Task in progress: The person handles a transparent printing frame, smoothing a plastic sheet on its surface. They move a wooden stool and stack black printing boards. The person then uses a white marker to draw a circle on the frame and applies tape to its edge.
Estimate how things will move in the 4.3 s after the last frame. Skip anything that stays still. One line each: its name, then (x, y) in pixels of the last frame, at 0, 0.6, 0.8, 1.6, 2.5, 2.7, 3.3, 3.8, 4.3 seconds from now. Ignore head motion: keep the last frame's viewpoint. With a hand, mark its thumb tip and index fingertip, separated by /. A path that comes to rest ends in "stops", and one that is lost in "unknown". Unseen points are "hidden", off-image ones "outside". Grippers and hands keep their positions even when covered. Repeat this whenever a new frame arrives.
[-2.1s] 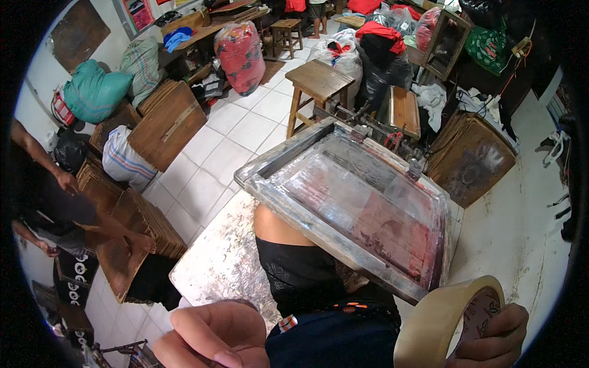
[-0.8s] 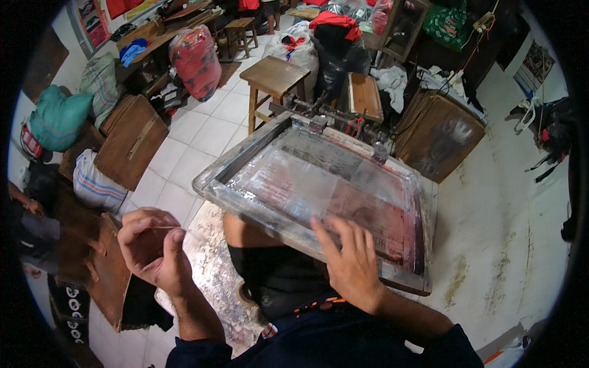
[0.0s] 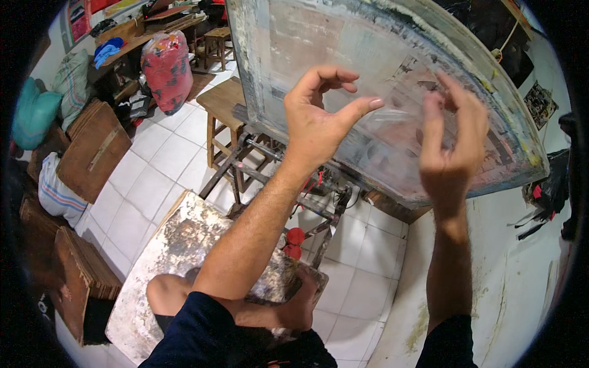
strip of clear tape: (400, 112) (398, 81) (396, 80) (396, 78) (402, 82) (405, 82) (404, 87) stops
left hand: (372, 107)/(351, 77) (376, 65)/(383, 49) (375, 69)/(386, 48) (376, 58)/(347, 6) (387, 58)/(318, 20) (399, 66)/(328, 23) (438, 94)/(398, 43) (470, 159)/(456, 101) (408, 110)/(387, 49)
right hand: (418, 107)/(440, 73) (425, 90)/(448, 69) (422, 85)/(446, 66) (423, 83)/(451, 69) (422, 76)/(451, 61) (426, 80)/(451, 67) (516, 77)/(513, 53) (513, 71)/(515, 64) (515, 77)/(517, 68)

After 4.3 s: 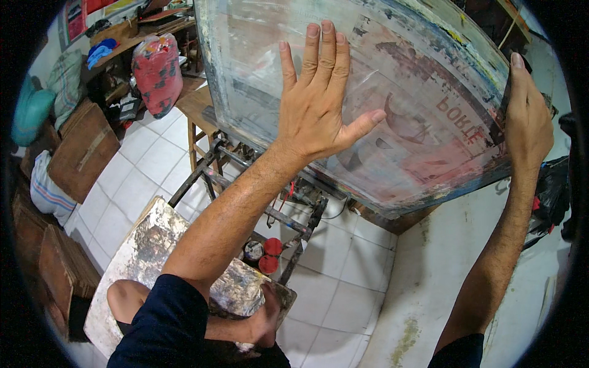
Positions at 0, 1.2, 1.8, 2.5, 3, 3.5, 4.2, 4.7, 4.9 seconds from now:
strip of clear tape: (361, 87) (365, 87) (358, 85) (355, 74) (347, 74) (350, 71) hidden hidden hidden
screen printing frame: (359, 92) (359, 94) (359, 90) (358, 96) (364, 104) (364, 103) (363, 103) (356, 104) (357, 104)
left hand: (375, 111)/(341, 36) (343, 86)/(363, 76) (342, 90)/(365, 77) (349, 75)/(322, 4) (351, 60)/outside (352, 56)/outside (373, 115)/(362, 58) (379, 154)/(380, 90) (364, 114)/(357, 50)
right hand: (513, 66)/(515, 57) (511, 67)/(510, 68) (511, 67)/(511, 71) (514, 71)/(516, 62) (515, 93)/(517, 56) unknown

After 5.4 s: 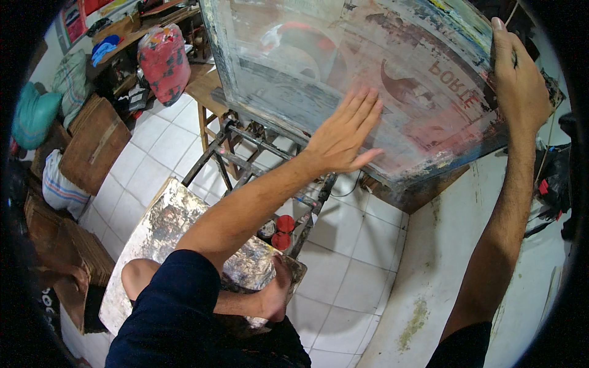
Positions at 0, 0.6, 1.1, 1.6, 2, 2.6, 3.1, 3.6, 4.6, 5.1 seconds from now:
roll of clear packing tape: hidden hidden hidden hidden hidden hidden (168, 323) (172, 344) (176, 355) (176, 355)
screen printing frame: (359, 74) (361, 72) (365, 78) (363, 73) (349, 67) (321, 84) (218, 157) (236, 279) (237, 256) (237, 256)
left hand: (384, 149)/(380, 91) (347, 111)/(329, 59) (392, 112)/(363, 44) (342, 86)/(374, 56) (298, 68)/(304, 26) (128, 292)/(113, 283) (164, 324)/(155, 319) (165, 347)/(152, 342) (299, 270)/(279, 256) (348, 196)/(344, 185)
right hand: (498, 40)/(501, 33) (494, 33)/(500, 39) (495, 33)/(501, 37) (505, 37)/(504, 46) (501, 37)/(505, 48) (518, 64)/(518, 64) (395, 347)/(414, 309) (260, 352)/(260, 339) (383, 249)/(380, 242) (362, 162)/(361, 167)

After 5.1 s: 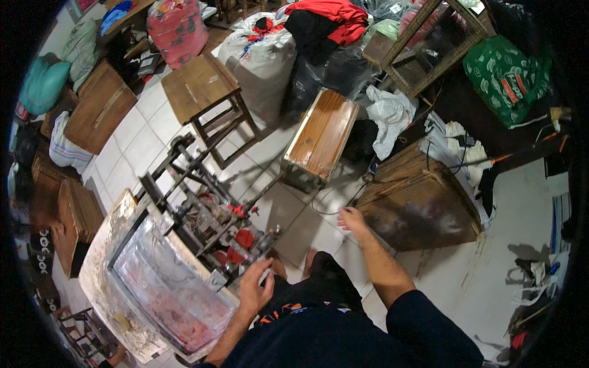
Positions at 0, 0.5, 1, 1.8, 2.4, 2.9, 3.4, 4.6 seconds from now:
small bench with glossy orange wooden top: (322, 134) (322, 134) (326, 129) (322, 133) (330, 124) (329, 130) stops
left hand: (270, 273)/(269, 261) (309, 205)/(302, 209) (316, 185)/(286, 183) (316, 187)/(286, 183) (324, 178)/(294, 174) (330, 227)/(317, 220) (303, 310)/(294, 312) (161, 340)/(164, 332)
right hand: (337, 208)/(338, 210) (355, 135)/(357, 144) (362, 155)/(362, 164) (367, 134)/(364, 138) (354, 108)/(356, 111) (363, 165)/(366, 170) (313, 211)/(316, 210) (283, 222)/(291, 223)

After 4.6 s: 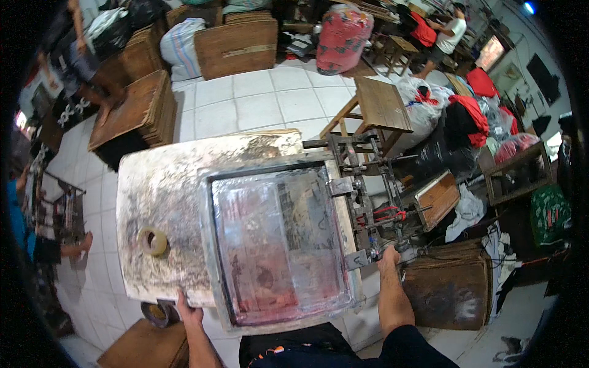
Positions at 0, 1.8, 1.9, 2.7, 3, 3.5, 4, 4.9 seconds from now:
roll of clear packing tape: (153, 242) (104, 328) (106, 336) hidden hidden hidden hidden hidden
printing press stand with paint-stained platen: (216, 221) (127, 233) stops
left hand: (177, 288)/(186, 282) (113, 326)/(114, 325) (113, 332)/(114, 331) (101, 339)/(110, 341) (33, 176)/(43, 164) (56, 40)/(70, 18) (177, 5)/(185, 11) (363, 95)/(360, 100)
right hand: (389, 244)/(388, 249) (120, 326)/(107, 319) (118, 334)/(104, 324) (112, 262)/(118, 258) (117, 234)/(125, 229) (150, 163)/(157, 163) (202, 125)/(209, 129) (375, 119)/(387, 133)

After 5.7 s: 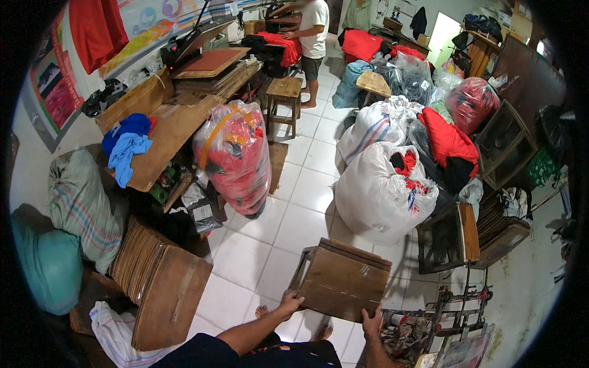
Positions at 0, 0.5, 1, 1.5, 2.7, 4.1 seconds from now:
wooden stool with wide brown seat: (343, 281) (307, 258) (305, 248) (294, 221) (323, 111) (343, 93)
left hand: (304, 297)/(303, 296) (271, 284)/(268, 280) (282, 247)/(278, 251) (267, 221)/(264, 224) (302, 115)/(303, 123) (278, 101)/(281, 109)
right hand: (362, 311)/(382, 303) (335, 255)/(352, 241) (311, 209)/(318, 228) (304, 191)/(314, 202) (329, 95)/(334, 102) (336, 85)/(339, 88)

